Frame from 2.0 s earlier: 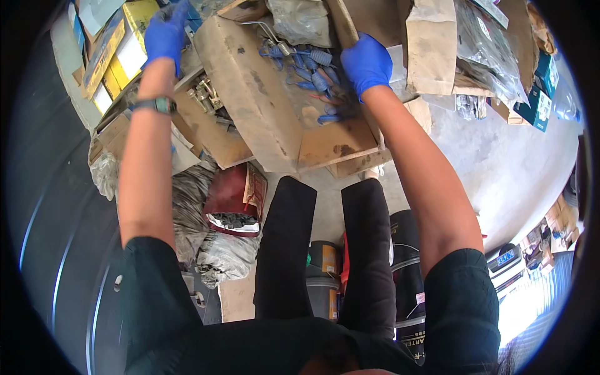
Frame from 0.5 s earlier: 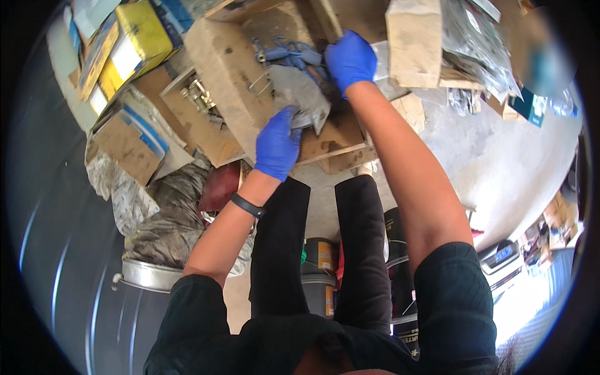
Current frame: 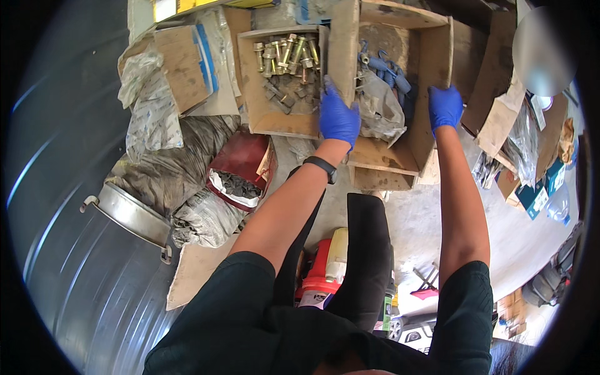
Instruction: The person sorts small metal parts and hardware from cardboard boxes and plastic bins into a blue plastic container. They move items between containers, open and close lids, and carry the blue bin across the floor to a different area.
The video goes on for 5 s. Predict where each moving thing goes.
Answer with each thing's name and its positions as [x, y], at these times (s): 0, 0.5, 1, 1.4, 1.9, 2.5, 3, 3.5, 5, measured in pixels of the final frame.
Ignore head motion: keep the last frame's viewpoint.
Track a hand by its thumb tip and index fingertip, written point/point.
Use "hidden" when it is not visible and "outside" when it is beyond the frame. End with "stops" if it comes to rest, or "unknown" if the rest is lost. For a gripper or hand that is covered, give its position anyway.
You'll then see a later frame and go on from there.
large stained cardboard box: [392, 89] [398, 89] [275, 79] [268, 80] [253, 90] [254, 89] [255, 85] [280, 97] [286, 98]
grimy plastic bag of parts: [380, 108] [372, 111] [273, 107] [271, 105] [262, 120] [264, 119] [259, 117] [281, 135] [277, 141]
left hand: [353, 104]/[324, 77] [342, 112]/[329, 87] [243, 112]/[235, 94] [245, 112]/[238, 95] [229, 125]/[229, 113] [234, 115]/[224, 104] [227, 118]/[219, 107] [282, 132]/[264, 111] [367, 156]/[365, 147]
right hand: [434, 86]/[440, 87] [432, 100]/[438, 98] [309, 82]/[318, 78] [305, 93]/[312, 89] [291, 96]/[298, 95] [288, 107]/[307, 88] [288, 134]/[307, 117] [330, 179]/[334, 172] [341, 216]/[341, 219]

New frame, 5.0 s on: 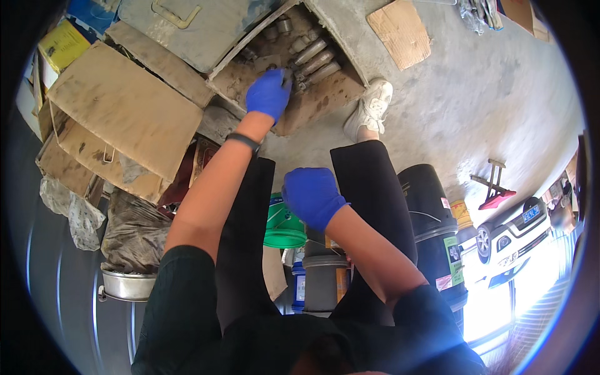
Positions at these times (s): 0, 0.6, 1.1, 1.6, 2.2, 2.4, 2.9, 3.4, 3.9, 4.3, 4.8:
small metal fitting: hidden hidden [261, 63] [275, 79] [137, 64] [67, 35] [77, 9] hidden hidden hidden hidden
left hand: [290, 82]/[283, 74] [306, 38]/[309, 33] [273, 68]/[267, 65] [282, 84]/[278, 82] [163, 53]/[155, 53] [75, 28]/[74, 24] outside/[84, 8] [284, 63]/[294, 44] [270, 43]/[273, 35] [261, 48]/[258, 44] [293, 50]/[281, 46]
right hand: [288, 188]/[295, 190] [295, 190]/[302, 190] [285, 195]/[293, 191] [282, 193]/[291, 191] [264, 182]/[274, 178] [251, 177]/[262, 174] [242, 181]/[252, 181] [268, 194]/[276, 193] [277, 198]/[284, 196] stops

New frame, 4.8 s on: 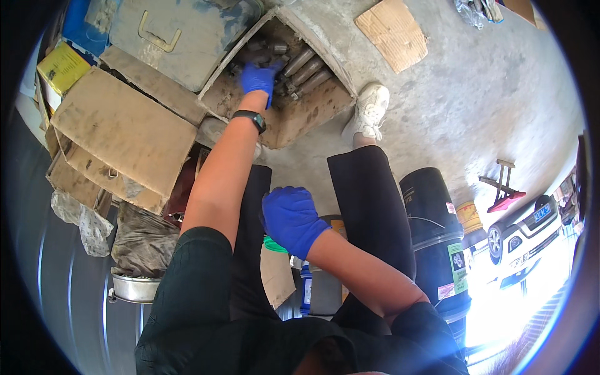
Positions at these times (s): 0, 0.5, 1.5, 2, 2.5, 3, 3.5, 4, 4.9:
long steel stud bolt: [299, 62] [295, 50] [286, 44] hidden hidden hidden hidden hidden [286, 36]
long steel stud bolt: [307, 72] [307, 72] [307, 72] [311, 68] [304, 69] [272, 52] [279, 37] hidden hidden
left hand: [284, 60]/[272, 56] [302, 41]/[290, 30] [299, 58]/[296, 61] [313, 81]/[301, 68] [308, 75]/[297, 68] [277, 52]/[278, 55] [292, 42]/[284, 38] [276, 64]/[266, 65] [317, 87]/[309, 82]

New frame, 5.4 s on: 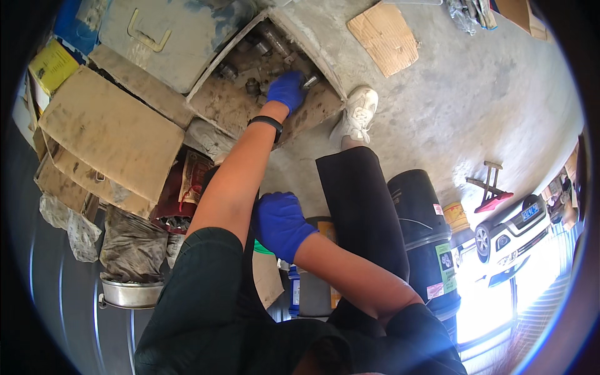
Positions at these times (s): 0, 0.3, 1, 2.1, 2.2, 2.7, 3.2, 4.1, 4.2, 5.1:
long steel stud bolt: [307, 82] [305, 88] [286, 43] [286, 43] [286, 43] [286, 43] hidden hidden hidden hidden
left hand: [303, 88]/[302, 81] [299, 96]/[293, 91] [253, 68]/[253, 66] [237, 93]/[239, 84] [233, 79]/[234, 74] [268, 56]/[260, 55] [244, 70]/[242, 62] [275, 87]/[253, 76] [275, 87]/[253, 75] [249, 83]/[238, 81]
right hand: [258, 219]/[265, 215] [257, 219]/[265, 216] [254, 221]/[261, 217] [266, 183]/[265, 185] [261, 194]/[261, 193] [262, 200]/[264, 198] [265, 201]/[267, 200] [266, 201]/[268, 202] [266, 201]/[268, 202] [267, 206]/[269, 206]

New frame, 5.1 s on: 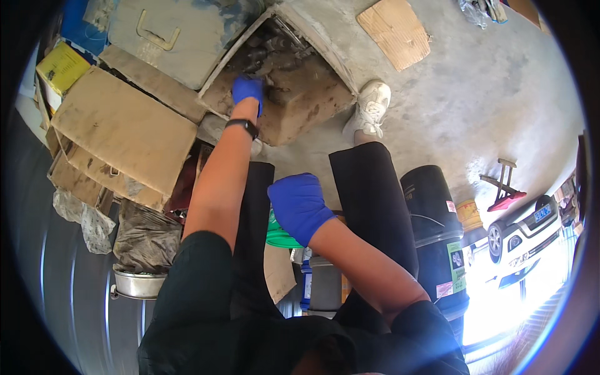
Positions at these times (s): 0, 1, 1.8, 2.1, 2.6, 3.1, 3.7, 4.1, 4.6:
gray-blue plastic lid with yellow handle: [175, 33] [175, 33] [175, 33] [175, 33] [175, 33] [175, 33] [153, 17] [117, 59] [114, 67]
small metal ring clamp: hidden [252, 91] [267, 74] [266, 79] [263, 93] [285, 120] [279, 123] [270, 127] [269, 143]
left hand: [262, 78]/[251, 75] [260, 94]/[257, 90] [277, 70]/[270, 72] [281, 56]/[274, 57] [267, 106]/[264, 101] [250, 66]/[251, 53] [249, 13]/[240, 11] [184, 101]/[177, 97] [191, 120]/[190, 109]
right hand: [279, 199]/[281, 199] [277, 200]/[280, 198] [288, 199]/[289, 197] [289, 198]/[290, 196] [290, 126]/[289, 113] [292, 119]/[283, 109] [288, 122]/[275, 113] [278, 125]/[265, 116] [270, 139]/[265, 144]

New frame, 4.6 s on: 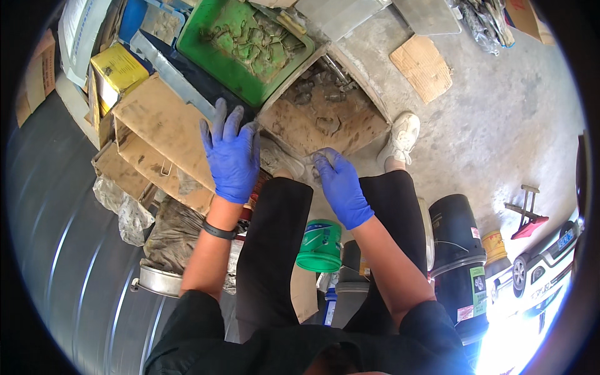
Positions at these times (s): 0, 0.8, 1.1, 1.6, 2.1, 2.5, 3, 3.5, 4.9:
gray-blue plastic lid with yellow handle: [183, 77] [190, 87] [196, 93] [192, 89] [195, 84] [200, 85] stops
small metal ring clamp: [317, 159] [341, 115] [326, 102] [298, 80] [269, 60] hidden hidden hidden [219, 40]
curved metal wire clip: [328, 125] [328, 125] [333, 120] [332, 119] [261, 66] hidden hidden hidden hidden
left hand: [253, 133]/[254, 123] [250, 149]/[255, 137] [252, 152]/[258, 139] [255, 155]/[260, 142] [254, 157]/[261, 143] [257, 158]/[262, 146] [259, 157]/[265, 148] [261, 158]/[264, 150] [268, 151]/[267, 148]
right hand: [318, 156]/[313, 161] [347, 114]/[345, 112] [336, 115]/[340, 116] [333, 118]/[338, 119] [259, 61]/[276, 63] [269, 65]/[272, 65] [266, 68]/[268, 67] [271, 79]/[274, 79] [282, 23]/[284, 24]

